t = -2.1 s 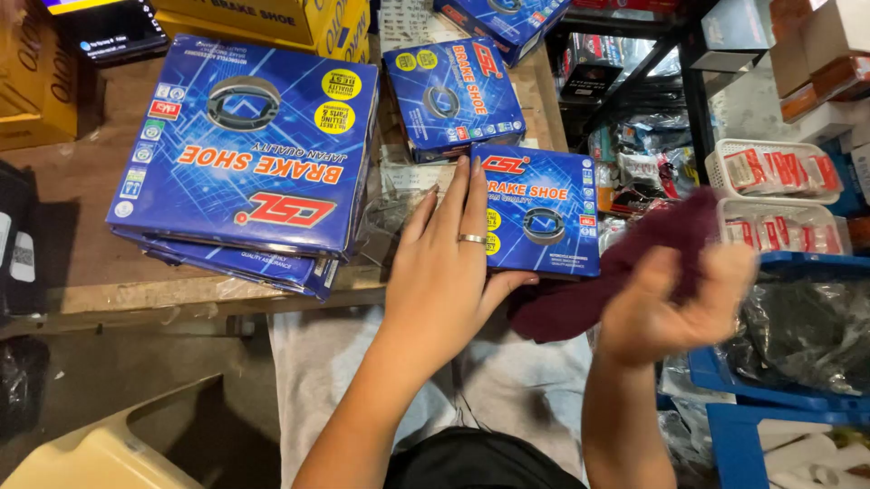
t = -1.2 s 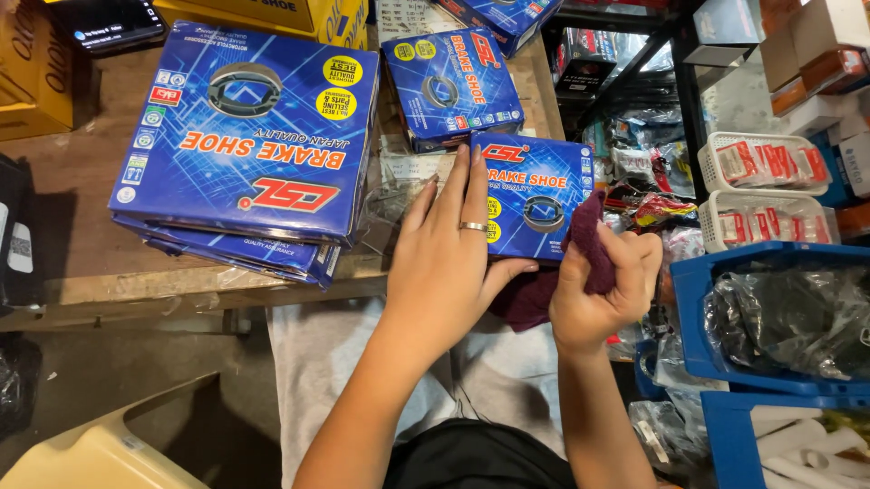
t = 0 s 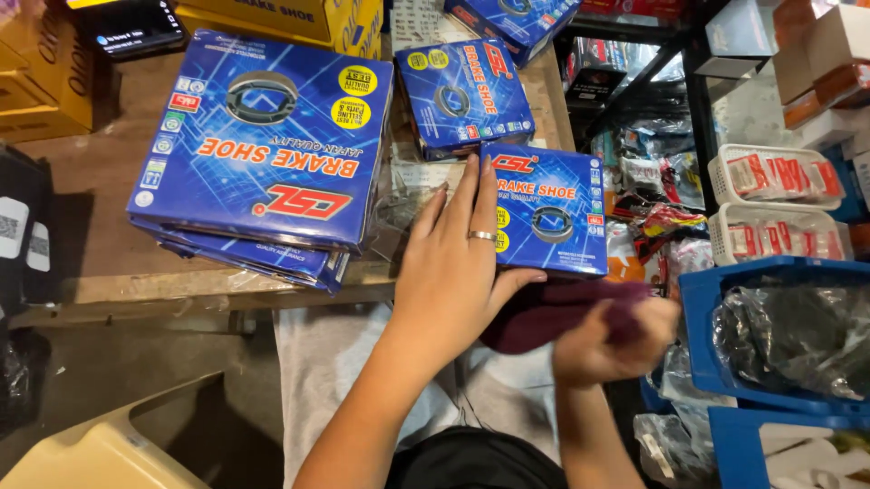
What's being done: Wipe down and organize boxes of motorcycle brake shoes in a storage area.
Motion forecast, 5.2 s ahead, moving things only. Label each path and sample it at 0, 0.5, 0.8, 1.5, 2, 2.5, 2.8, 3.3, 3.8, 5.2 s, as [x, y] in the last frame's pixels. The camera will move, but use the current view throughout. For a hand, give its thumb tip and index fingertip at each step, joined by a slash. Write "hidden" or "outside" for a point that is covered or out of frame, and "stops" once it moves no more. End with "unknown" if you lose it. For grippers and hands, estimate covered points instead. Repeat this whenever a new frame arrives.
maroon cloth: [560, 310] [584, 261] [578, 291] [562, 299] [558, 308] [562, 308] [555, 311] [551, 311] [554, 302] [678, 233]
right hand: [612, 300]/[629, 312] [588, 186]/[580, 163] [595, 241]/[587, 220] [600, 270]/[609, 259] [602, 281]/[619, 274] [605, 275]/[613, 266] [589, 289]/[612, 271] [587, 288]/[603, 274] [592, 282]/[607, 262] [773, 176]/[826, 141]

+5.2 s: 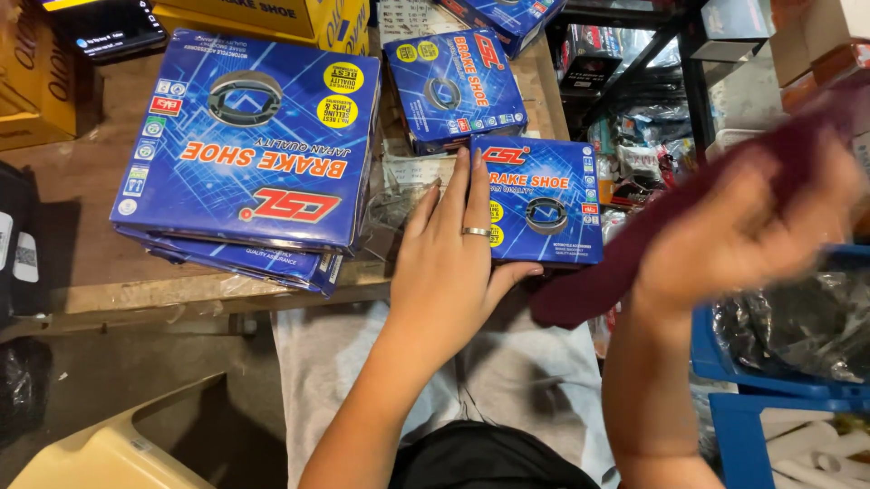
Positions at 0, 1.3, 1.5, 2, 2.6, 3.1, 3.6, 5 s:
maroon cloth: [666, 224] [574, 275] [576, 273] [568, 279] [566, 282] [565, 284] [559, 289] [581, 163]
right hand: [759, 165]/[811, 128] [597, 242]/[614, 221] [602, 248]/[617, 228] [601, 253]/[616, 237] [600, 255]/[614, 240] [599, 258]/[615, 248] [594, 267]/[612, 254] [570, 121]/[561, 102]

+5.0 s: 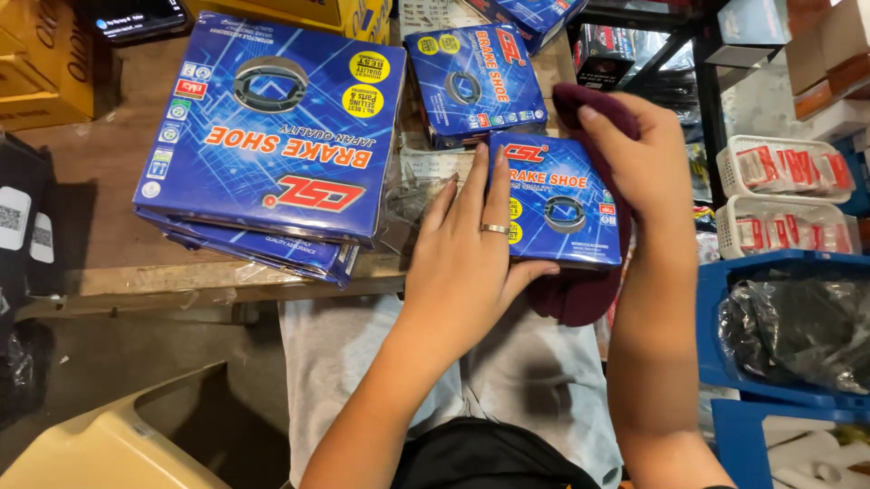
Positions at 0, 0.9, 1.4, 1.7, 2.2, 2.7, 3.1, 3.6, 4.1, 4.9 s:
maroon cloth: [598, 163] [597, 139] [566, 293] [629, 272] [590, 305] [594, 275] [606, 228] [594, 279] [562, 274] [549, 317]
small blue brake shoe box: [553, 198] [551, 198] [552, 198] [551, 198] [552, 199] [552, 199] [552, 197] [550, 197] [554, 194] [548, 175]
left hand: [555, 267]/[496, 160] [554, 264]/[497, 156] [554, 265]/[497, 157] [555, 268]/[495, 158] [552, 266]/[496, 158] [553, 266]/[497, 158] [555, 265]/[495, 158] [556, 267]/[490, 155] [543, 269]/[474, 147] [541, 249]/[469, 148]
right hand: [589, 121]/[580, 101] [611, 131]/[598, 126] [604, 177]/[604, 155] [674, 227]/[679, 199] [607, 283]/[605, 243] [603, 207]/[607, 180] [604, 154]/[598, 138] [605, 230]/[585, 198] [571, 228]/[553, 176] [500, 220]/[484, 164]

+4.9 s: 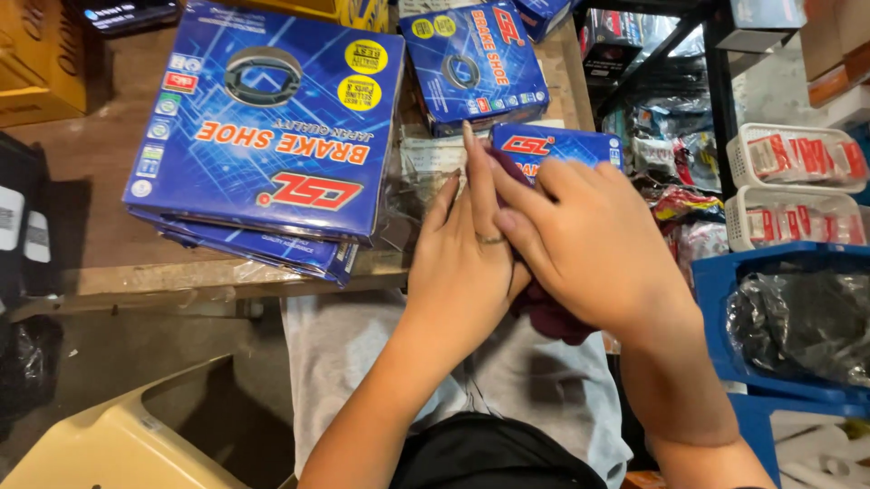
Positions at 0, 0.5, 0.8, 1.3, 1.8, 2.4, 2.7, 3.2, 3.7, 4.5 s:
maroon cloth: [551, 315] [576, 325] [607, 287] [582, 280] [583, 293] [585, 309] [594, 309] [599, 288] [569, 294] [648, 217]
small blue brake shoe box: [551, 170] [556, 189] [558, 187] [557, 188] [558, 190] [558, 194] [558, 191] [556, 193] [546, 191] [556, 185]
left hand: [543, 245]/[469, 143] [557, 267]/[474, 138] [557, 265]/[484, 142] [558, 262]/[496, 144] [559, 268]/[496, 144] [559, 261]/[515, 159] [558, 261]/[514, 158] [553, 261]/[515, 159] [558, 263]/[504, 156] [533, 242]/[484, 154]
right hand: [501, 216]/[484, 159] [607, 242]/[600, 197] [627, 168]/[649, 202] [613, 183]/[609, 141] [616, 265]/[611, 207] [624, 305]/[617, 255] [632, 253]/[608, 211] [586, 144]/[584, 131] [555, 155]/[562, 125] [512, 228]/[501, 190]

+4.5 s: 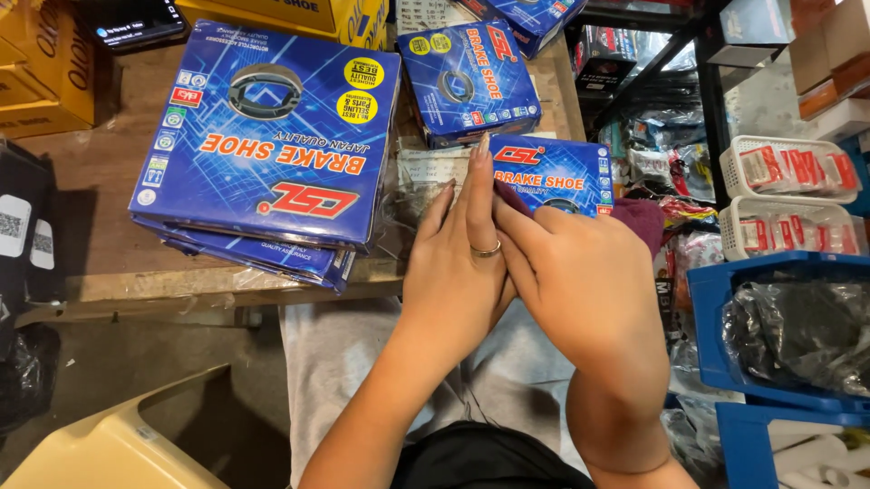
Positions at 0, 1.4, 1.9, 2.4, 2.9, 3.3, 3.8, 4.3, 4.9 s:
maroon cloth: [636, 224] [569, 285] [571, 287] [576, 288] [576, 287] [574, 288] [569, 289] [569, 290] [604, 286]
left hand: [527, 249]/[478, 162] [553, 271]/[492, 161] [554, 272]/[501, 159] [555, 267]/[502, 163] [556, 268]/[499, 160] [555, 267]/[503, 160] [556, 264]/[505, 158] [555, 268]/[498, 161] [557, 274]/[504, 161]
right hand: [505, 234]/[494, 198] [599, 283]/[583, 257] [597, 287]/[584, 259] [600, 287]/[585, 260] [596, 288]/[585, 257] [598, 290]/[587, 258] [597, 294]/[589, 260] [597, 295]/[589, 261] [604, 171]/[597, 148]

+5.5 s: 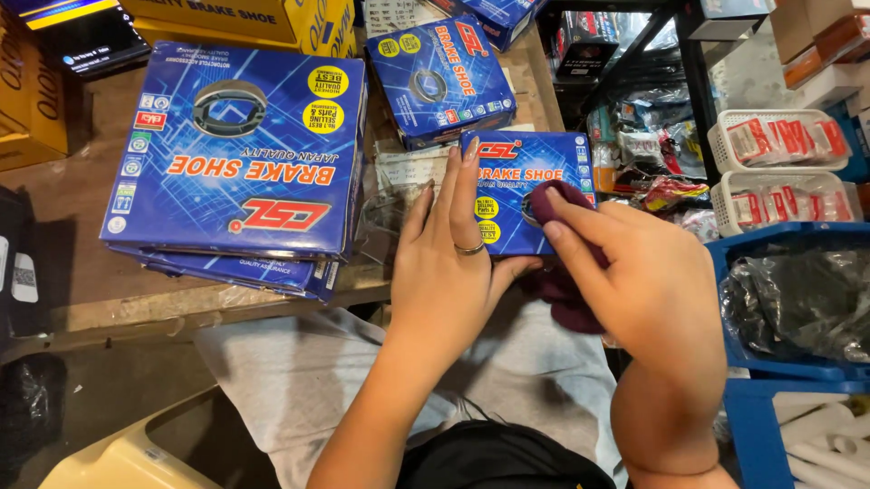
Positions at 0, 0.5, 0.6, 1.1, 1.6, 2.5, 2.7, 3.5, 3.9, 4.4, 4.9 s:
maroon cloth: [564, 272] [574, 282] [567, 282] [560, 280] [561, 280] [533, 319] [516, 316] [515, 308] [522, 309] [560, 311] [565, 286]
small blue brake shoe box: [526, 193] [526, 193] [525, 193] [525, 193] [524, 192] [490, 199] [543, 172] [523, 181] [526, 191] stops
left hand: [539, 263]/[469, 163] [536, 264]/[470, 162] [538, 265]/[470, 163] [537, 263]/[469, 163] [537, 263]/[469, 164] [510, 250]/[467, 165] [513, 240]/[468, 168] [520, 244]/[474, 169] [506, 248]/[479, 171] [540, 264]/[487, 159] [539, 264]/[495, 165]
right hand: [559, 232]/[552, 205] [547, 158]/[551, 140] [548, 163]/[549, 140] [550, 169]/[549, 143] [551, 168]/[551, 146] [487, 153]/[489, 116] [460, 173]/[483, 174] [480, 219]/[477, 202] [509, 276]/[492, 245] [605, 259]/[582, 223] [582, 160]/[571, 138]

